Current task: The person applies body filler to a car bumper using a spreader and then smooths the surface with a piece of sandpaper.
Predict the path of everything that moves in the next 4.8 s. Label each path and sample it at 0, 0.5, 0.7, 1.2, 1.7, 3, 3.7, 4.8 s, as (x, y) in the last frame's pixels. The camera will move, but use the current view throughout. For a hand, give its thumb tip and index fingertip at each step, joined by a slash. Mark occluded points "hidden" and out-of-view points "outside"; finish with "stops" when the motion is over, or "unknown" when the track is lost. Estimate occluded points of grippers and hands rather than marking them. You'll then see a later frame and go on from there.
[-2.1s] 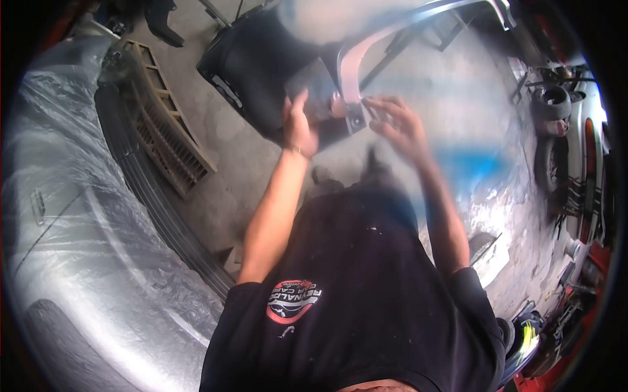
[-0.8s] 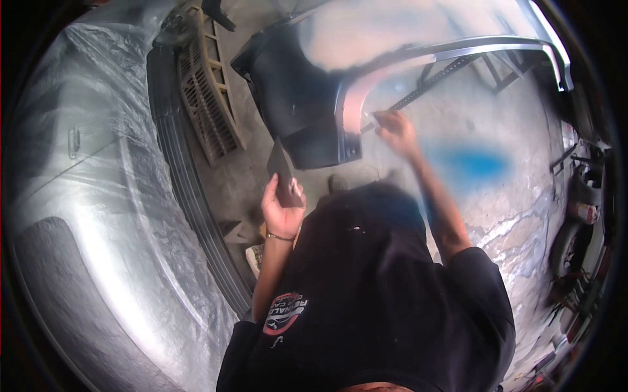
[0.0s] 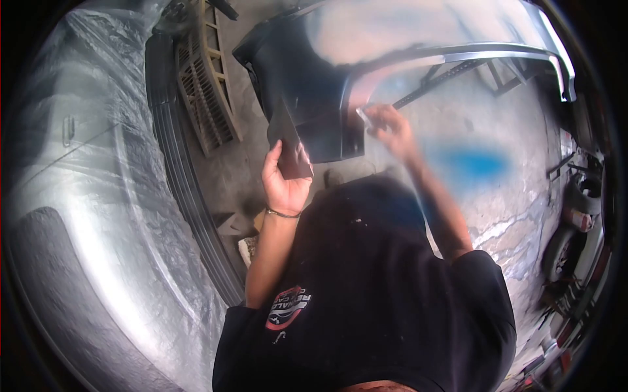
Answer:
large metal filler plate with pink putty: (289, 142) (289, 154) (294, 150) (276, 141) (276, 150) (314, 71) (310, 73) (302, 80)
small metal spreader: (364, 118) (374, 129) (387, 144) (370, 154) (401, 100) (429, 93) (420, 69) (410, 80)
left hand: (276, 142)/(286, 139) (280, 154)/(287, 152) (283, 147)/(293, 142) (261, 138)/(271, 131) (265, 150)/(272, 145) (302, 68)/(303, 60) (298, 71)/(306, 67) (303, 70)/(309, 62)
right hand: (374, 126)/(369, 112) (381, 141)/(377, 130) (388, 149)/(384, 139) (376, 168)/(372, 149) (407, 104)/(403, 92) (418, 113)/(414, 93) (407, 90)/(404, 70) (398, 96)/(410, 81)

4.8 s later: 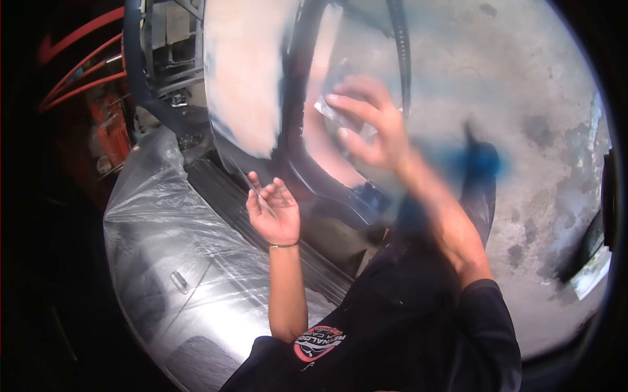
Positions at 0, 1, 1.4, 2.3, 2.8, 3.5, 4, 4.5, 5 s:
large metal filler plate with pink putty: (261, 199) (260, 200) (260, 200) (259, 189) (264, 191) (291, 199) (306, 241) (322, 256) (321, 255)
small metal spreader: (334, 94) (338, 84) (333, 76) (353, 108) (323, 116) (288, 199) (312, 94) (333, 75) (361, 38)
left hand: (252, 192)/(251, 175) (253, 193)/(252, 175) (254, 193)/(252, 174) (251, 193)/(254, 173) (252, 196)/(259, 181) (278, 204)/(276, 181) (290, 244)/(294, 231) (315, 261)/(314, 248) (309, 263)/(312, 248)
right hand: (346, 130)/(333, 99) (349, 113)/(335, 92) (349, 114)/(335, 93) (386, 145)/(346, 136) (359, 132)/(326, 127) (354, 273)/(306, 236) (353, 122)/(307, 126) (349, 114)/(326, 112) (369, 59)/(338, 45)

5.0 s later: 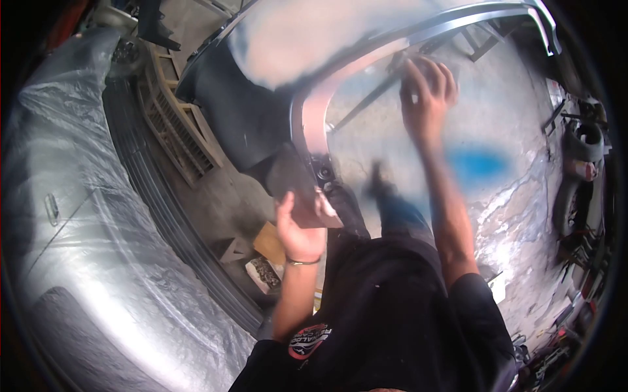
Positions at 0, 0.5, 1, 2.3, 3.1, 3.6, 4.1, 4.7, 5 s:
large metal filler plate with pink putty: (304, 189) (235, 127) (233, 136) (242, 119) (419, 126) (251, 101) stops
small metal spreader: (416, 71) (393, 83) (371, 91) (359, 135) (476, 182) (429, 71) (407, 56) (407, 61) (400, 55)
left hand: (287, 194)/(297, 180) (229, 130)/(235, 116) (232, 129)/(238, 114) (228, 124)/(237, 115) (413, 124)/(405, 98) (235, 112)/(228, 99) (231, 116)/(235, 101) stops
right hand: (407, 82)/(404, 64) (381, 95)/(392, 75) (359, 110)/(367, 90) (372, 147)/(367, 133) (478, 206)/(473, 191) (415, 103)/(407, 74) (402, 89)/(389, 64) (400, 90)/(386, 69) (399, 79)/(384, 62)

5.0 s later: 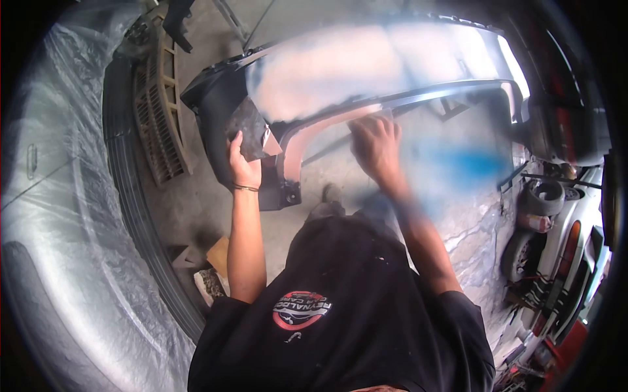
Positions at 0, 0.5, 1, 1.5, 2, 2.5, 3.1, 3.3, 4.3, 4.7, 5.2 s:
large metal filler plate with pink putty: (252, 130) (252, 131) (254, 131) (435, 138) (502, 131) (509, 83) (502, 46) (509, 56) (524, 60) (519, 65) (518, 66)
small metal spreader: (371, 119) (381, 110) (387, 126) (474, 174) (513, 191) (521, 159) (507, 98) (511, 108) (521, 123) (519, 114) (522, 112)
left hand: (237, 134)/(240, 123) (237, 135)/(236, 122) (239, 135)/(241, 123) (434, 136)/(431, 127) (504, 129)/(500, 122) (512, 78)/(505, 71) (503, 41)/(500, 37) (509, 50)/(507, 51) (524, 56)/(524, 54) (520, 60)/(520, 60) (519, 60)/(519, 60)
right hand: (365, 135)/(358, 122) (376, 126)/(369, 114) (376, 144)/(373, 129) (470, 196)/(471, 167) (508, 197)/(511, 183) (521, 165)/(525, 157) (497, 107)/(516, 102) (502, 115)/(517, 107) (526, 125)/(520, 121) (517, 118)/(521, 116) (517, 114)/(523, 112)

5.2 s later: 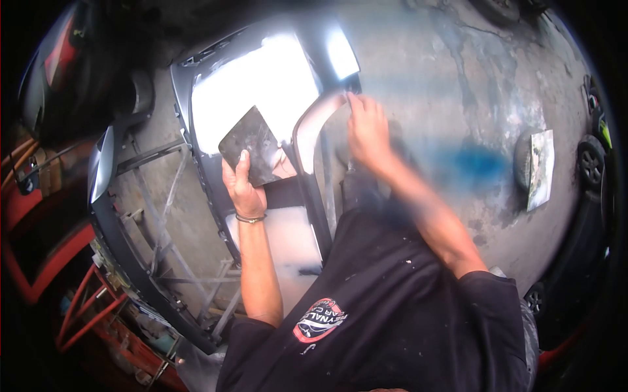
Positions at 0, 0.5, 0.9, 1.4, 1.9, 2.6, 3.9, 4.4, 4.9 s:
small metal spreader: (347, 101) (343, 98) (348, 101) (326, 101) (347, 97) (367, 116) (364, 109) (371, 159) (350, 142)
right hand: (353, 120)/(347, 96) (350, 119)/(347, 94) (353, 123)/(346, 97) (328, 128)/(325, 101) (352, 120)/(348, 93) (369, 116)/(369, 102) (368, 113)/(367, 103) (388, 148)/(363, 142) (365, 138)/(351, 122)

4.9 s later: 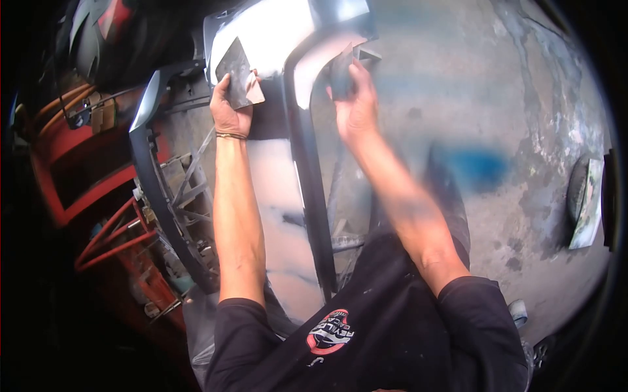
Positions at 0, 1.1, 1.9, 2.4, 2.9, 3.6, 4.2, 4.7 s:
large metal filler plate with pink putty: (238, 75) (229, 77) (225, 87) hidden hidden (223, 79) stops
small metal spreader: (342, 74) (255, 106) (329, 73) hidden hidden (328, 99) (305, 83) (294, 104)
left hand: (225, 76)/(238, 66) (217, 77)/(216, 59) (205, 80)/(202, 66) unknown
right hand: (355, 69)/(349, 57) (275, 119)/(251, 107) (326, 66)/(330, 54) unknown

